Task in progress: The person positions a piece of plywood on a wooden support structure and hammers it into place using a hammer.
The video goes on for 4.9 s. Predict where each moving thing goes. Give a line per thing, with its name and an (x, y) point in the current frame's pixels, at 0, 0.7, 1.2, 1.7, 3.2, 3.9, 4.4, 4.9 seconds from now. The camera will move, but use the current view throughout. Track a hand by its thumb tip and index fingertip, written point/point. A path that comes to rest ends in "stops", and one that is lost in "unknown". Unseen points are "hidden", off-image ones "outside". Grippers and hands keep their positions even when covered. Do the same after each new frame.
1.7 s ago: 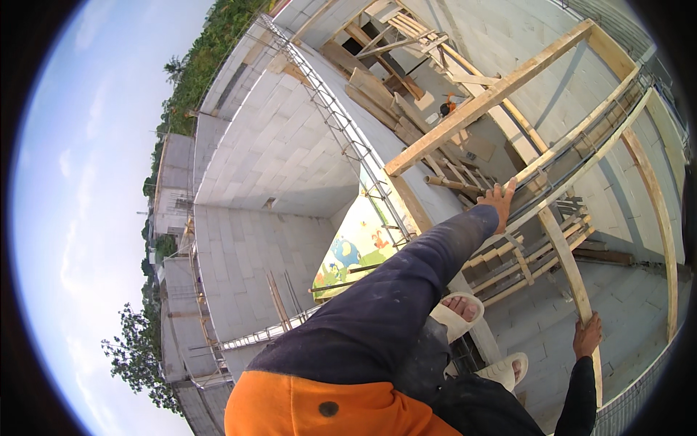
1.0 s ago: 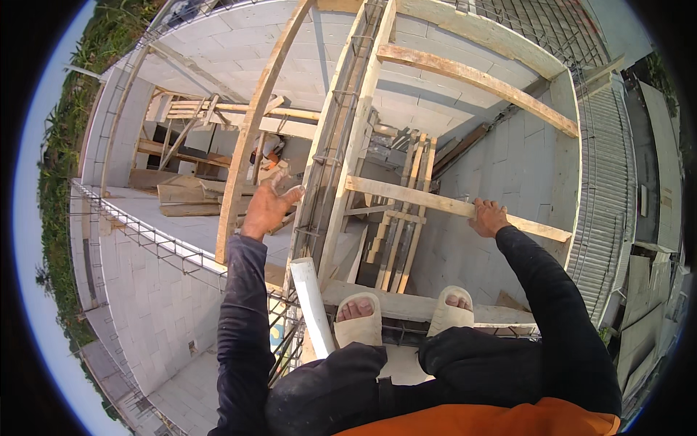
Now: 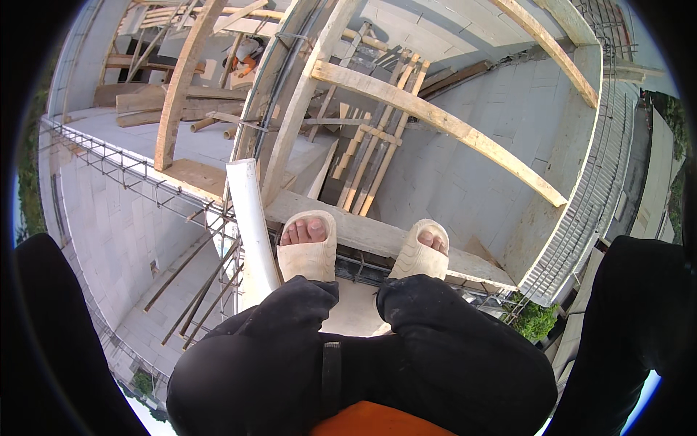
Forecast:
right hand: (508, 113)/(503, 102) (654, 94)/(601, 38) unknown

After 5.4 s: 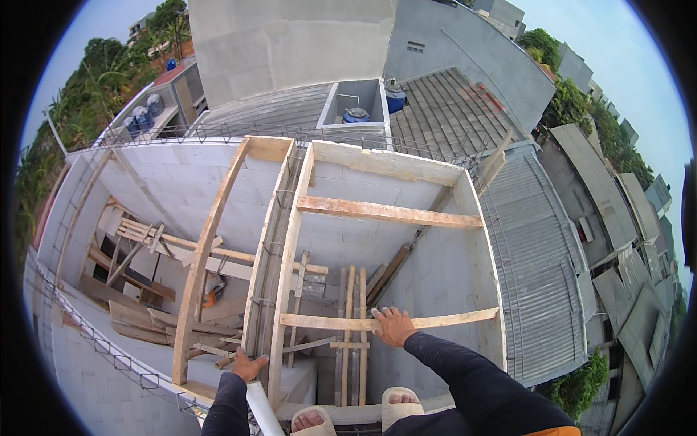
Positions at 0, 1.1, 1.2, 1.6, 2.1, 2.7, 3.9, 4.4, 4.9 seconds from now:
right hand: (374, 330)/(377, 313) (382, 342)/(379, 318) (381, 339)/(379, 318) (377, 332)/(384, 322) (377, 328)/(386, 322) (377, 334)/(386, 326) (376, 326)/(382, 322) (379, 323)/(385, 318) (383, 321)/(389, 317)

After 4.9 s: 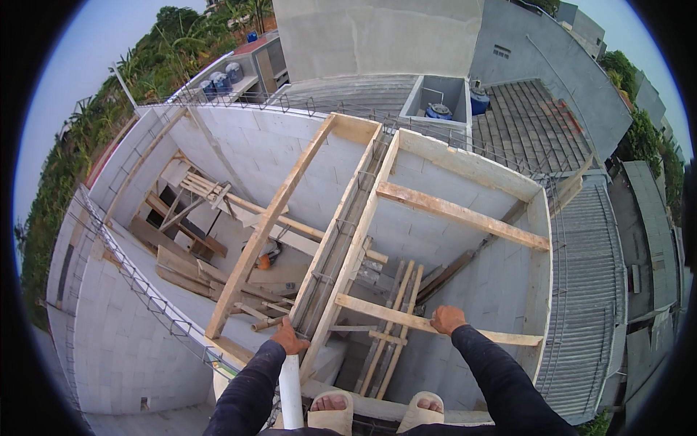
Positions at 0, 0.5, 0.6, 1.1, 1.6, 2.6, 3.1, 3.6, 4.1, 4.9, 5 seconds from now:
right hand: (432, 321)/(438, 318) (431, 322)/(438, 319) (431, 321)/(438, 319) (432, 322)/(437, 319) (429, 322)/(436, 319) (432, 327)/(439, 320) (435, 344)/(446, 321) (434, 333)/(443, 324) (434, 334)/(438, 329) (454, 344)/(462, 326) (454, 346)/(462, 328)

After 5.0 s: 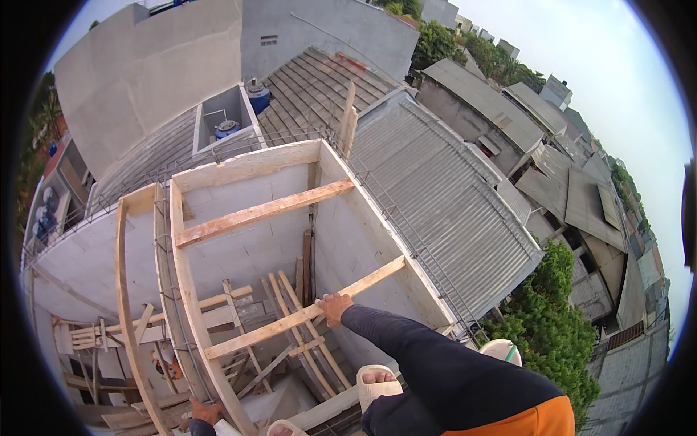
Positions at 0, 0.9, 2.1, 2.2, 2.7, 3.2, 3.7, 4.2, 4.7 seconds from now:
left hand: (221, 405)/(189, 395) (221, 410)/(215, 404) (229, 371)/(215, 341) (231, 373)/(214, 342) (235, 375)/(216, 342) (232, 372)/(215, 342) (224, 373)/(210, 344) (176, 300)/(170, 287) (190, 341)/(184, 331)
right hand: (325, 321)/(320, 302) (325, 319)/(324, 310) (326, 329)/(315, 300) (325, 330)/(314, 301) (326, 329)/(315, 300) (326, 329)/(313, 300) (319, 328)/(309, 299) (317, 325)/(318, 317) (289, 296)/(293, 289)

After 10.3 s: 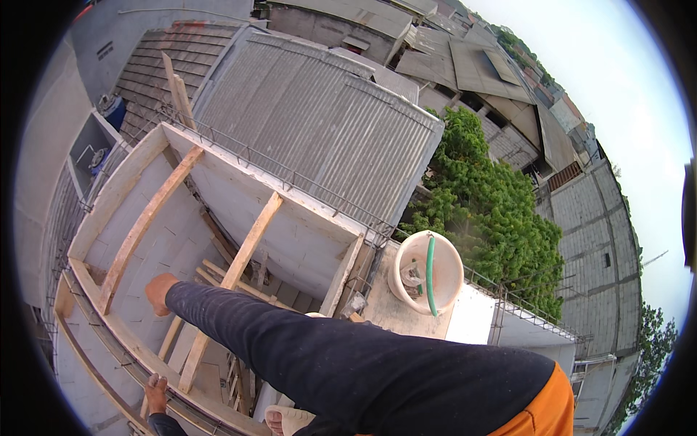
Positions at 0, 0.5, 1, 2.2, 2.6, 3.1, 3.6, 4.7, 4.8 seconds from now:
left hand: (163, 378)/(157, 373) (164, 378)/(159, 372) (165, 379)/(164, 374) (207, 402)/(185, 414) stops
right hand: (168, 308)/(164, 304) (173, 308)/(172, 304) (187, 298)/(188, 291) (250, 282)/(234, 259) (242, 278)/(241, 260) stops

